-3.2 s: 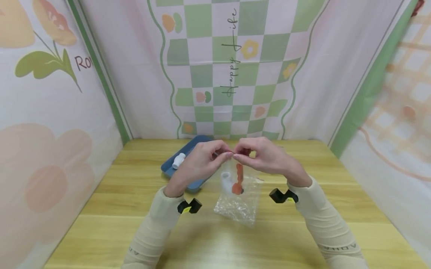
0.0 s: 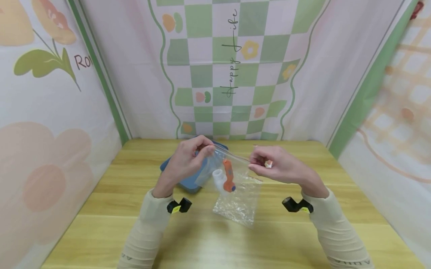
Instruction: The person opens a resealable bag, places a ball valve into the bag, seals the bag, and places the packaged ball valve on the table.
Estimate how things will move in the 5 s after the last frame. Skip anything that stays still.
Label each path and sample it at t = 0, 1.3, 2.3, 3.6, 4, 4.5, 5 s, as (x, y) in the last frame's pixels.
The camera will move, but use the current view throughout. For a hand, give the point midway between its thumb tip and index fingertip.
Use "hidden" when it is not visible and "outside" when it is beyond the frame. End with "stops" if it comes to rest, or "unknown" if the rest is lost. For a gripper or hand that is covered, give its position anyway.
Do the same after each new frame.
clear zip bag with ball valve inside: (228, 175) (249, 175) (289, 187) (288, 195) stops
left hand: (223, 150) (237, 163) (273, 188) (250, 180) (247, 177) (250, 174) (246, 176)
right hand: (261, 168) (277, 157) (309, 174) (304, 178) (303, 176) (303, 170) (281, 166)

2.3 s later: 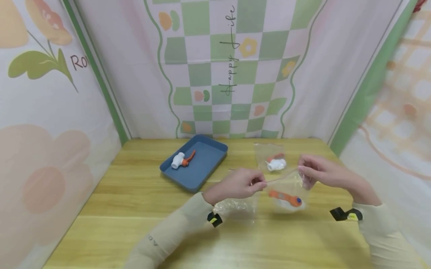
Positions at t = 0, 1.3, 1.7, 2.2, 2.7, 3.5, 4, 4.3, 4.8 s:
clear resealable bag: (238, 205) (238, 205) (238, 205) (240, 199) (245, 202) (249, 169) (250, 161) (250, 153) (255, 147)
left hand: (273, 187) (250, 179) (247, 177) (250, 173) (246, 175) (250, 150) (257, 152) (260, 157) (259, 159)
right hand: (309, 173) (304, 177) (304, 175) (303, 168) (282, 165) (268, 163) (260, 150) (261, 152) (260, 155)

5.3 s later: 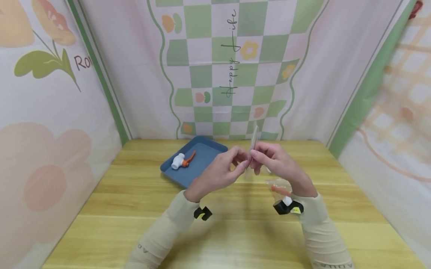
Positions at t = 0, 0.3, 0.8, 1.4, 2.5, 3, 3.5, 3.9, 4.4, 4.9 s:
clear resealable bag: (253, 152) (248, 152) (241, 154) (244, 158) (247, 161) (248, 161) (245, 160) (243, 158) (242, 159) (239, 153)
left hand: (258, 162) (256, 162) (254, 167) (251, 169) (252, 167) (251, 164) (247, 164) (246, 158) (237, 156) (222, 151)
right hand: (259, 158) (256, 162) (256, 162) (255, 165) (256, 164) (260, 163) (262, 159) (260, 160) (263, 160) (272, 158)

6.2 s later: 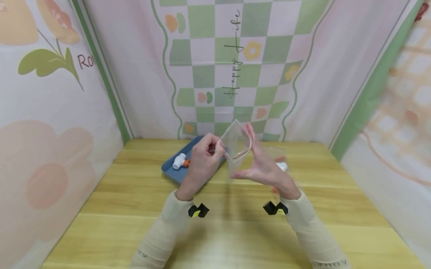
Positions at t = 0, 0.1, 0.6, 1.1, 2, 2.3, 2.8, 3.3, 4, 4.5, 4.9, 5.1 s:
clear resealable bag: (236, 149) (237, 149) (242, 154) (243, 157) (245, 160) stops
white ball valve with orange handle: (182, 161) (182, 161) (182, 161) (182, 161) (182, 161) (182, 161) (185, 161) (189, 160) (192, 160) (191, 159) (185, 161) (187, 158)
left hand: (229, 146) (231, 148) (236, 156) (225, 154) (204, 152) (200, 154) (200, 156) (201, 160) (200, 160) (199, 161) (199, 159) (200, 155)
right hand: (248, 150) (248, 149) (249, 153) (250, 154) (251, 158) stops

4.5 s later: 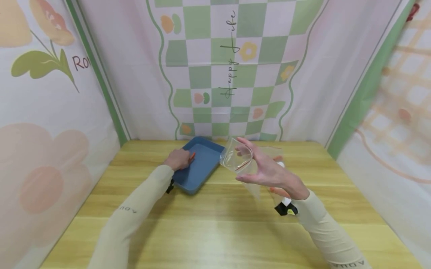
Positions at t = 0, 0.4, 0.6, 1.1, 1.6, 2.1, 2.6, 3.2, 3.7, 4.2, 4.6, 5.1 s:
white ball valve with orange handle: (188, 159) (182, 162) (184, 159) (190, 146) (200, 135) (209, 133) (221, 137) (234, 141) (239, 147) (242, 150) stops
left hand: (196, 162) (196, 160) (197, 156) (200, 143) (209, 132) (219, 131) (230, 139) (242, 147) (247, 152) (247, 157) (246, 158) (240, 140)
right hand: (246, 159) (247, 159) (247, 159) (246, 159) (245, 158) (243, 158) (242, 156) (242, 153) (243, 153) (243, 152) (243, 153) (247, 150)

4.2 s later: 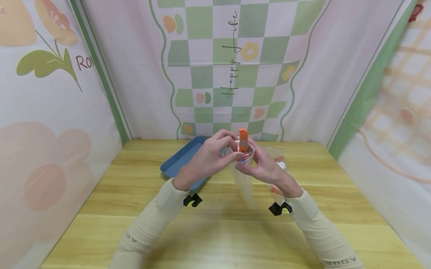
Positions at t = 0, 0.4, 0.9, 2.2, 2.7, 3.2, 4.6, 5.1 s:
clear resealable bag: (242, 169) (242, 169) (242, 168) (246, 165) (242, 165) (233, 164) (235, 181) (240, 184)
white ball valve with orange handle: (242, 149) (242, 150) (243, 150) (240, 166) (236, 176) (225, 176) (232, 191) (240, 193)
left hand: (248, 157) (247, 157) (241, 140) (238, 137) (236, 135) (235, 136) (246, 155) (246, 160)
right hand: (244, 151) (244, 153) (248, 150) (252, 151) (255, 149) (256, 150) (252, 161) (250, 161)

